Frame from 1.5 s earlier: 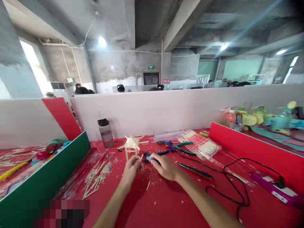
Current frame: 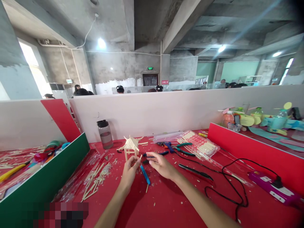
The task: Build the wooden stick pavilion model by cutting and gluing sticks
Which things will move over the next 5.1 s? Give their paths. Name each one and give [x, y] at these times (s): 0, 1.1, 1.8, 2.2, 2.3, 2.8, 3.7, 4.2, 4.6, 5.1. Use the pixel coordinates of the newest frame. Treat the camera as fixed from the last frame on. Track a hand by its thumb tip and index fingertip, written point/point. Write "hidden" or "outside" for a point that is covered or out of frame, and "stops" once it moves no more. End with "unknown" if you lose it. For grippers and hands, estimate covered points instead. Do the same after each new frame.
dark blue-handled cutters: [150, 158] [151, 159] [160, 143] [152, 154] [152, 157] [150, 159] [149, 160] [149, 159] [150, 159] [151, 164]
short wooden stick: [141, 158] [143, 158] [141, 157] [140, 156] [140, 156] [141, 157] [141, 157] [140, 157] [141, 158] [143, 165]
left hand: [142, 158]/[140, 163] [145, 160]/[142, 163] [143, 158]/[141, 162] [141, 157]/[140, 160] [142, 157]/[140, 160] [142, 158]/[140, 162] [142, 158]/[140, 162] [142, 157]/[140, 163] [143, 159]/[141, 161] [146, 169]/[144, 159]
right hand: [149, 162]/[145, 154] [153, 166]/[155, 154] [162, 148]/[162, 149] [158, 158]/[156, 158] [158, 161]/[155, 160] [156, 164]/[153, 162] [155, 164]/[152, 163] [154, 165]/[151, 162] [155, 165]/[152, 161] [158, 169]/[155, 166]

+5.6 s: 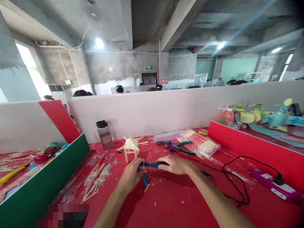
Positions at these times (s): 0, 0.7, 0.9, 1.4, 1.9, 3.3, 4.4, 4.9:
left hand: [145, 171]/[147, 163] [142, 168]/[146, 162] [142, 169]/[145, 162] [140, 168]/[144, 163] [140, 168]/[143, 161] [137, 170]/[141, 162] [138, 165]/[142, 165] [138, 163]/[140, 166]
right hand: [159, 167]/[155, 166] [156, 165]/[158, 167] [155, 164]/[159, 166] [152, 162]/[159, 165] [153, 157]/[159, 165] stops

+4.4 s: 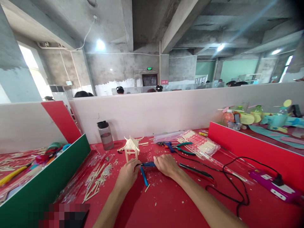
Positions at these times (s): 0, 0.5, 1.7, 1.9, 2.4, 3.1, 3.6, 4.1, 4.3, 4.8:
dark blue-handled cutters: [149, 165] [149, 162] [151, 159] [152, 155] stops
short wooden stick: hidden hidden hidden [144, 165] [146, 163] [146, 162] [138, 158] [135, 157] stops
left hand: [138, 165]/[142, 165] [139, 163]/[141, 166] [142, 165]/[144, 163] [143, 165]/[145, 163] [142, 164]/[144, 164] [145, 165]/[147, 166] [140, 158]/[139, 161] [138, 156]/[137, 158] stops
right hand: [155, 157]/[159, 164] [154, 157]/[159, 162] [149, 165]/[146, 162] [148, 166]/[145, 166] [149, 162]/[147, 163] [148, 162]/[146, 167] [148, 160]/[147, 162] [144, 163]/[137, 151] [144, 162]/[136, 150] [145, 161]/[136, 151]

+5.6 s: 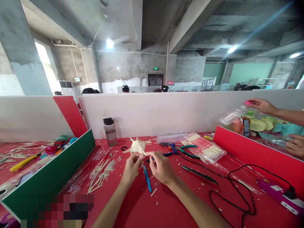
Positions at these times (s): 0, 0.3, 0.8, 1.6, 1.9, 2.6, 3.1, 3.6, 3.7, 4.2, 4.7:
right hand: [151, 159]/[146, 155] [151, 159]/[147, 158] [149, 166]/[140, 154] [149, 166]/[141, 152] stops

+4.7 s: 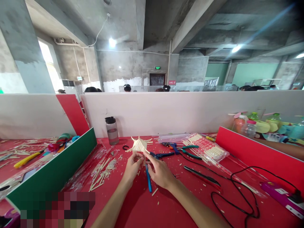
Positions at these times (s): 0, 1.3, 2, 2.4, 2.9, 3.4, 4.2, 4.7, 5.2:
left hand: [145, 158]/[143, 158] [140, 162]/[140, 161] [148, 163]/[148, 159] [150, 162]/[150, 160] [152, 164]/[153, 160] [150, 163]/[151, 164] [148, 162]/[150, 163] [137, 159]/[138, 161] [137, 160]/[138, 162]
right hand: [150, 166]/[143, 151] [150, 166]/[143, 151] [154, 167]/[144, 160] [154, 161]/[154, 160] [151, 162]/[153, 156] [153, 160]/[153, 161] [156, 155]/[156, 157] [171, 152]/[169, 148] [175, 151]/[174, 152]

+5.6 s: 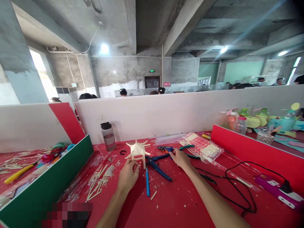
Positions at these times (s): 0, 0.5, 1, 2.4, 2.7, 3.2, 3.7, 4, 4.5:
blue hot glue gun: [167, 149] [172, 141] [172, 135] [159, 155] [160, 156] [158, 158] stops
right hand: [171, 152]/[173, 154] [172, 147]/[173, 149] [169, 150]/[169, 147] [157, 158]/[155, 162] [156, 159]/[158, 162] [154, 161]/[159, 164] stops

